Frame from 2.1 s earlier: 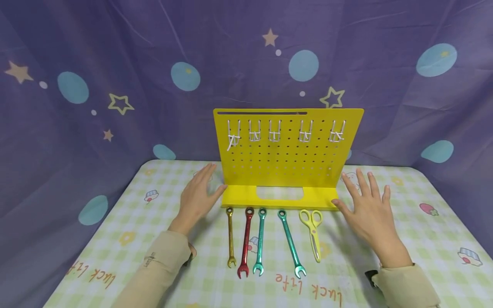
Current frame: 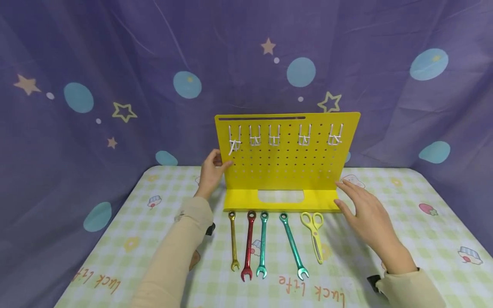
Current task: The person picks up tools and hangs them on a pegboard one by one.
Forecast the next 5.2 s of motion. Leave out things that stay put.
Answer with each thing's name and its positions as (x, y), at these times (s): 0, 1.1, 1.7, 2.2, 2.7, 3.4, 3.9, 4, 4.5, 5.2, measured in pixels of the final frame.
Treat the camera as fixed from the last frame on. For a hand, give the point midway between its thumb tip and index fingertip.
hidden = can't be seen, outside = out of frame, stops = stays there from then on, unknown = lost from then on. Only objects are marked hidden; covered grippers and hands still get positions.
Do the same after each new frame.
yellow scissors: (314, 234) (314, 234) (314, 233) (315, 231) (321, 228) (325, 203) (329, 187) (330, 185) (332, 177) (343, 160)
right hand: (329, 193) (316, 225) (310, 238) (312, 239) (316, 234) (320, 209) (322, 194) (324, 191) (325, 183) (333, 165)

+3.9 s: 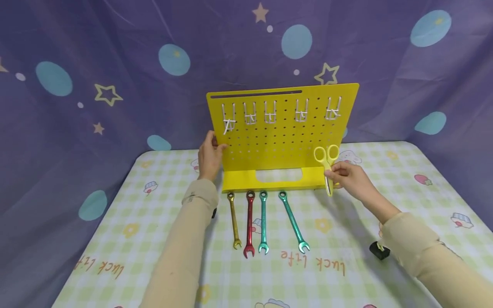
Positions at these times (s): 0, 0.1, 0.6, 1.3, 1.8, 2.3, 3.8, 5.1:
yellow scissors: (327, 166) (329, 164) (331, 156) (342, 137) (337, 133) (333, 130) (329, 128) (329, 128)
right hand: (321, 174) (322, 171) (323, 162) (331, 143) (327, 139) (324, 135) (323, 146) (288, 208)

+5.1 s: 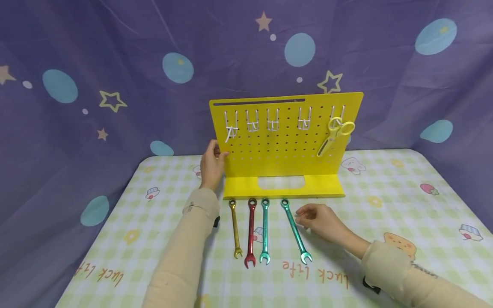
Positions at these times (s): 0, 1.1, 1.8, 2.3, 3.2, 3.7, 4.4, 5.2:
green combination wrench: (295, 230) (295, 229) (302, 224) (303, 221) (304, 195) (306, 175) (308, 154) (308, 149)
right hand: (290, 217) (285, 224) (291, 220) (292, 217) (294, 190) (296, 172) (299, 150) (300, 147)

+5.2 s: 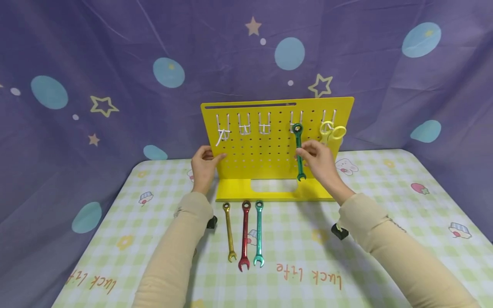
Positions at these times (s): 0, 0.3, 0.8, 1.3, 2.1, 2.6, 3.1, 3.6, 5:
left hand: (216, 151) (215, 151) (215, 151) (216, 152) (215, 154) (215, 153) (215, 153) (216, 153) (205, 153)
right hand: (291, 150) (290, 148) (289, 147) (288, 145) (293, 152) (296, 162) (308, 165) (332, 156) (328, 145)

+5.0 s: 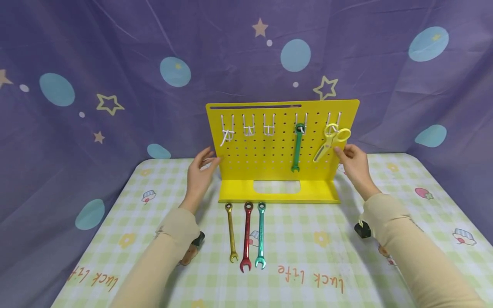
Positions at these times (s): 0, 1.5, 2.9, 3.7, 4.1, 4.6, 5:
green combination wrench: (262, 234) (262, 234) (265, 235) (273, 233) (271, 231) (273, 219) (273, 207)
left hand: (209, 153) (252, 209) (264, 223) (274, 229) (273, 227) (274, 212) (273, 200)

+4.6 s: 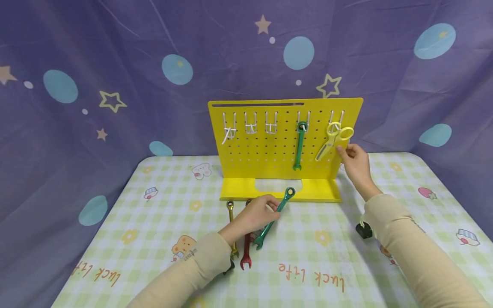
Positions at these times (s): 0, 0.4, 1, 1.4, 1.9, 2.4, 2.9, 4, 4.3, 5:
green combination wrench: (274, 217) (275, 206) (272, 188) (270, 173) (269, 161) (270, 154) (268, 151) (269, 149) stops
left hand: (275, 210) (274, 199) (270, 181) (267, 167) (267, 155) (266, 149) (265, 146) (265, 146) (260, 149) (246, 173)

